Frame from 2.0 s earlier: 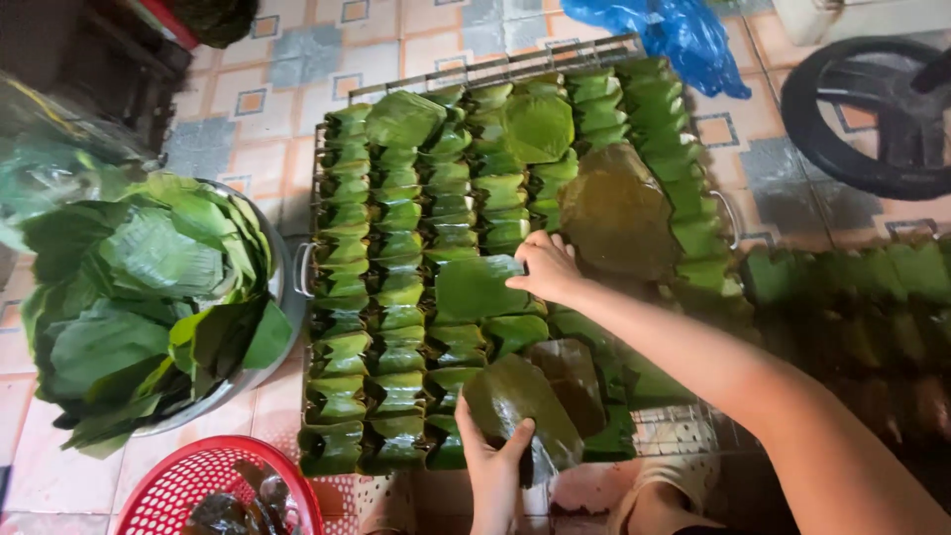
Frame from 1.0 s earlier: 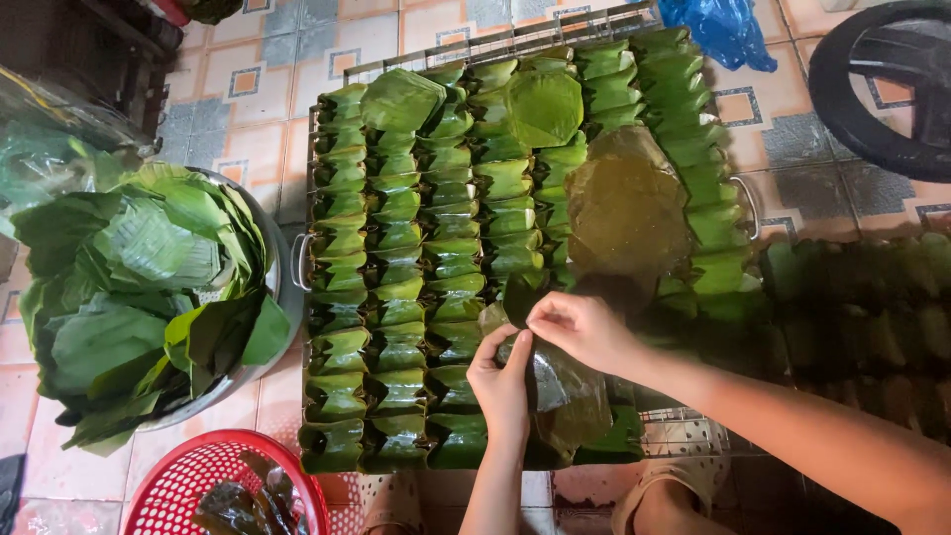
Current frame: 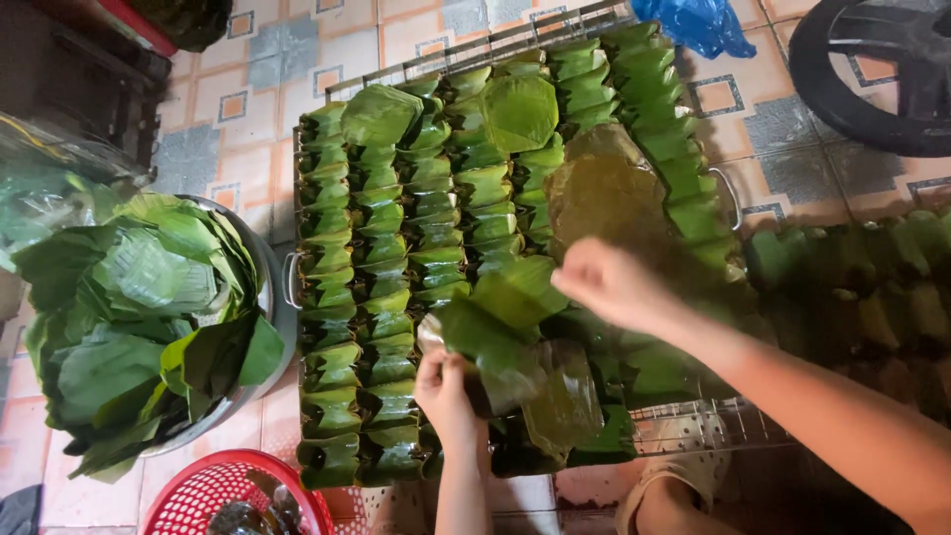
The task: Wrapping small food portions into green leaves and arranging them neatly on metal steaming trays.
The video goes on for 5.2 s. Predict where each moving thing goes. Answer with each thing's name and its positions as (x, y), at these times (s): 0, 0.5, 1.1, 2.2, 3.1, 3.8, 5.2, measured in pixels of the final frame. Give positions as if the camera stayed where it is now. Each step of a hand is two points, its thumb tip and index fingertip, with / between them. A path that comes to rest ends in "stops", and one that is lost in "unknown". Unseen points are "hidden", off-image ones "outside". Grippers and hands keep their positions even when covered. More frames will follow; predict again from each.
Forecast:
green leaf piece: (483, 334) (561, 369) (651, 454) (636, 416) (591, 427) stops
brown leaf piece: (498, 374) (502, 349) hidden hidden hidden hidden hidden
brown leaf piece: (565, 398) (565, 398) (565, 398) (565, 398) (565, 398) (531, 380) hidden
green leaf piece: (523, 290) (501, 295) (501, 295) (501, 295) (501, 295) (516, 282) (738, 409)
left hand: (461, 358)/(459, 356) (540, 380)/(543, 353) (636, 438)/(644, 429) (618, 445)/(617, 410) (562, 387)/(522, 366) (509, 379)/(514, 361) (709, 409)/(711, 367)
right hand: (556, 283)/(565, 289) (598, 377)/(603, 376) (659, 418)/(657, 388) (683, 426)/(671, 414) (571, 334)/(575, 319) (545, 291)/(544, 286) (767, 414)/(777, 411)

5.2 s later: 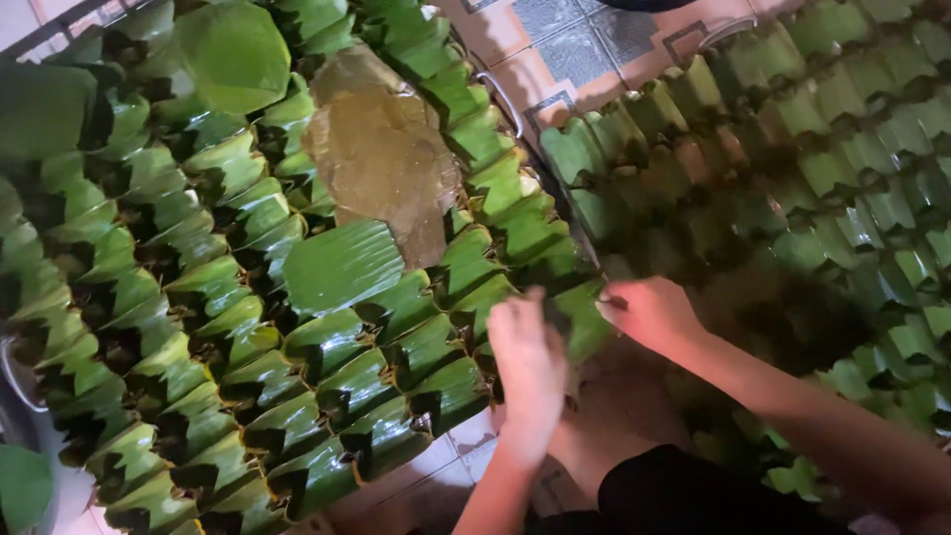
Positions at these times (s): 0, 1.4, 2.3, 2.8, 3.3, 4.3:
metal tray filled with leaf cups: (282, 267) (282, 267) (353, 285) (338, 284) (530, 193) outside
left hand: (549, 332)/(539, 293) (552, 340)/(550, 340) (131, 430)/(177, 450) unknown
right hand: (602, 308)/(609, 301) (592, 327)/(559, 330) (602, 179)/(618, 208) (641, 203)/(642, 231) (891, 324)/(853, 350) outside

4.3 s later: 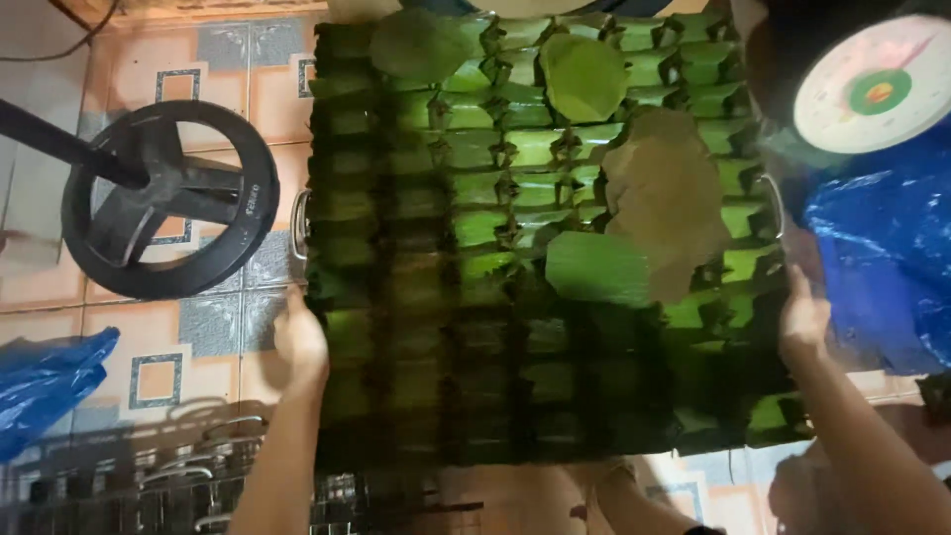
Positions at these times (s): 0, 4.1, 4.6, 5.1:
metal tray filled with leaf cups: (542, 238) (443, 319) stops
stack of brown leaves: (663, 201) (448, 352) outside outside
right hand: (794, 272)/(799, 286) (493, 340)/(509, 263) (454, 356)/(454, 317) (403, 373)/(373, 341)

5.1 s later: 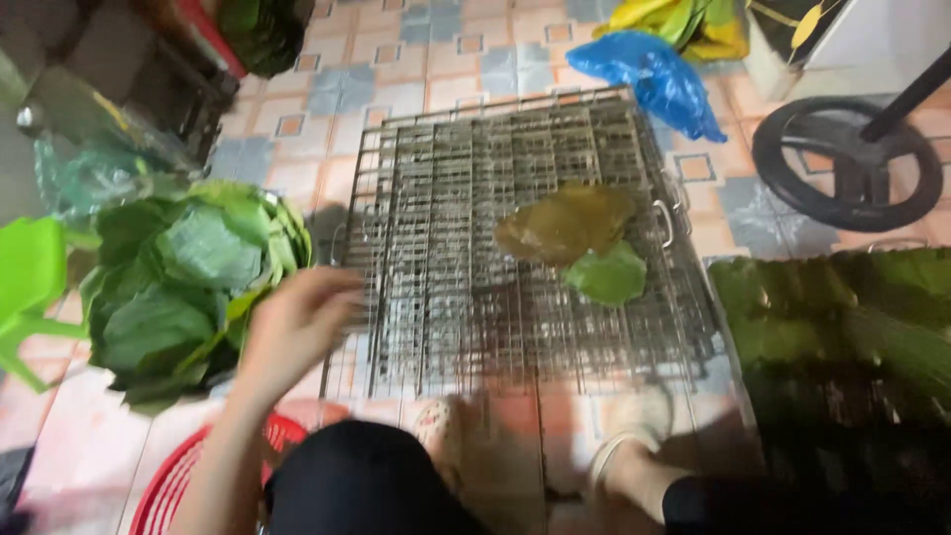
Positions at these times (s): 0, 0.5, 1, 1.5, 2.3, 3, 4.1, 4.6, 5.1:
ribbed green leaf piece: hidden (613, 261) (609, 268) (612, 264) (506, 269) (486, 311) (485, 296) (491, 297) (477, 269)
brown leaf piece: hidden hidden (548, 248) (540, 212) hidden hidden hidden hidden hidden
left hand: (351, 306)/(354, 286) (528, 259)/(538, 242) (533, 257)/(551, 244) (527, 226)/(528, 216) (471, 264)/(512, 264) (492, 317)/(498, 314) (468, 316)/(471, 307) (463, 319)/(469, 313) (502, 283)/(509, 280)
right hand: (854, 305)/(861, 284) (638, 255)/(641, 244) (643, 280)/(663, 251) (642, 288)/(661, 263) (520, 328)/(520, 322) (514, 302)/(519, 305) (508, 307)/(485, 314) (547, 255)/(554, 232) (512, 317)/(514, 306)

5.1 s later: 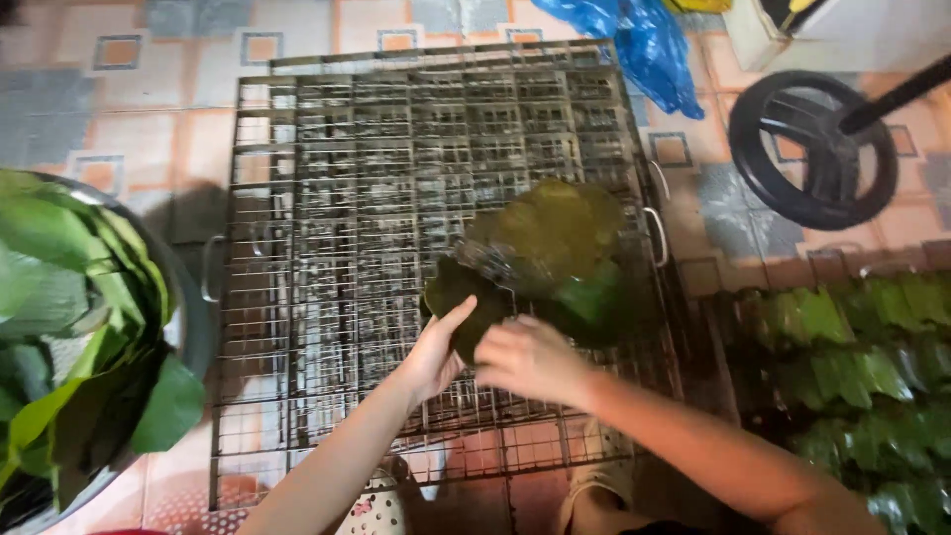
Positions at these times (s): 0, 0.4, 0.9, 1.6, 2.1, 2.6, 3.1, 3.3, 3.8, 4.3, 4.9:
brown leaf piece: (473, 305) (505, 339) (484, 343) (452, 328) (457, 330) (471, 320) hidden hidden hidden hidden hidden
green leaf piece: hidden hidden hidden (574, 308) (571, 294) (565, 293) (472, 341) (482, 416) (443, 344) (457, 356) (470, 355)
left hand: (469, 304)/(475, 294) (479, 322)/(490, 324) (450, 297)/(485, 305) (450, 318)/(449, 302) (455, 318)/(453, 302) (437, 296)/(464, 294) (472, 348)/(477, 332) (479, 417)/(480, 385) (482, 367)/(485, 330) (431, 371)/(432, 356) (435, 366)/(441, 360)
right hand: (485, 356)/(488, 340) (575, 314)/(570, 293) (559, 331)/(558, 327) (602, 320)/(613, 302) (576, 324)/(583, 310) (590, 298)/(592, 289) (502, 348)/(503, 329) (496, 375)/(493, 363) (487, 344)/(488, 338) (495, 356)/(480, 348) (503, 284)/(501, 284)

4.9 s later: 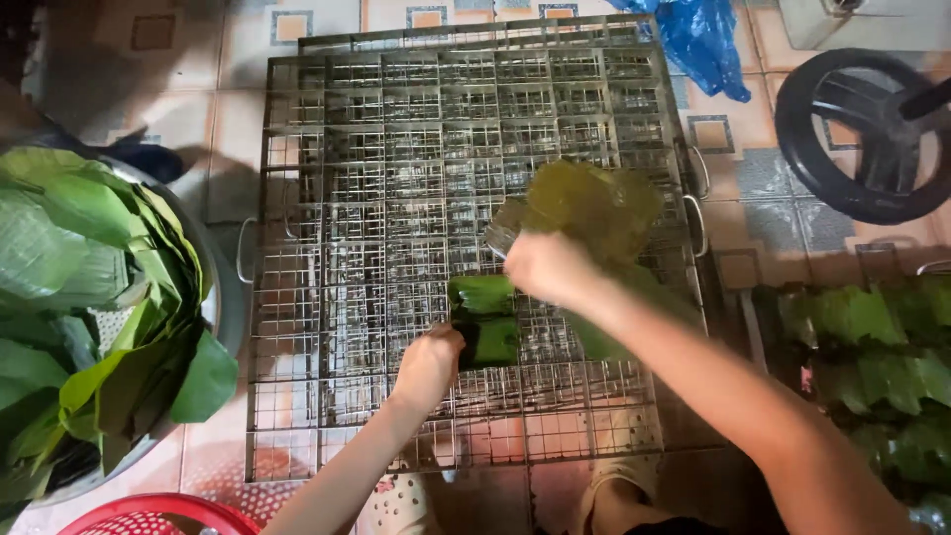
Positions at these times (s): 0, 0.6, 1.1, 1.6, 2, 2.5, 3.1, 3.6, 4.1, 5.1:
brown leaf piece: hidden (583, 186) (594, 184) (501, 332) (491, 326) (490, 320) hidden hidden hidden hidden
green leaf piece: hidden hidden hidden (592, 291) (586, 289) (592, 289) (488, 304) (433, 287) (392, 251) (422, 256)
left hand: (453, 351)/(459, 346) (454, 341)/(453, 340) (492, 338)/(495, 322) (474, 302)/(493, 303) (477, 312)/(495, 308) (473, 304)/(498, 305) (425, 281)/(483, 279) (424, 302)/(424, 273) (451, 264)/(445, 241) (396, 261)/(398, 261)
right hand: (524, 272)/(521, 272) (561, 193)/(569, 192) (567, 194)/(574, 202) (564, 345)/(579, 311) (580, 342)/(594, 319) (603, 312)/(610, 317) (532, 320)/(520, 308) (450, 264)/(454, 260) (445, 249)/(445, 253) (455, 282)/(433, 277)

